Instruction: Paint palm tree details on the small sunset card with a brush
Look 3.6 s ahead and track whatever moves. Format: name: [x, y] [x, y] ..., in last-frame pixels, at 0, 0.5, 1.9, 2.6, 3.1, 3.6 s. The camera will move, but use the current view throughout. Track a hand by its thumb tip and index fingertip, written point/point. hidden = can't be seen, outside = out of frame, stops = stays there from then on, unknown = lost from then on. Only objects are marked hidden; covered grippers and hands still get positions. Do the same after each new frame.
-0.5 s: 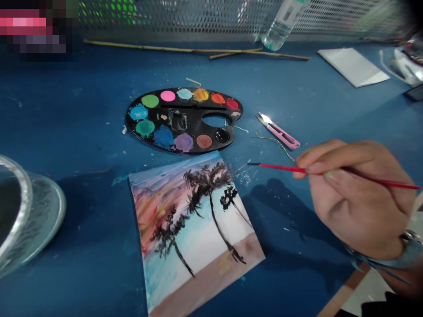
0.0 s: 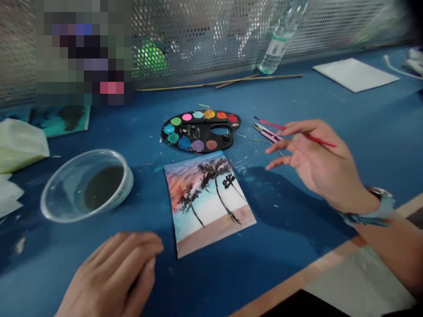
thin red paintbrush: [295, 132] [259, 171] [321, 106] [79, 188] [83, 184] [1, 102]
white paper tissue: [9, 193] [9, 193] [9, 193] outside outside outside
left hand: [150, 256]/[160, 248] [152, 256]/[163, 250] [106, 269]/[120, 263] outside outside unknown
right hand: [293, 138]/[288, 136] [256, 181]/[241, 177] [320, 84]/[294, 116] [54, 186]/[79, 197] [62, 172]/[80, 182] outside

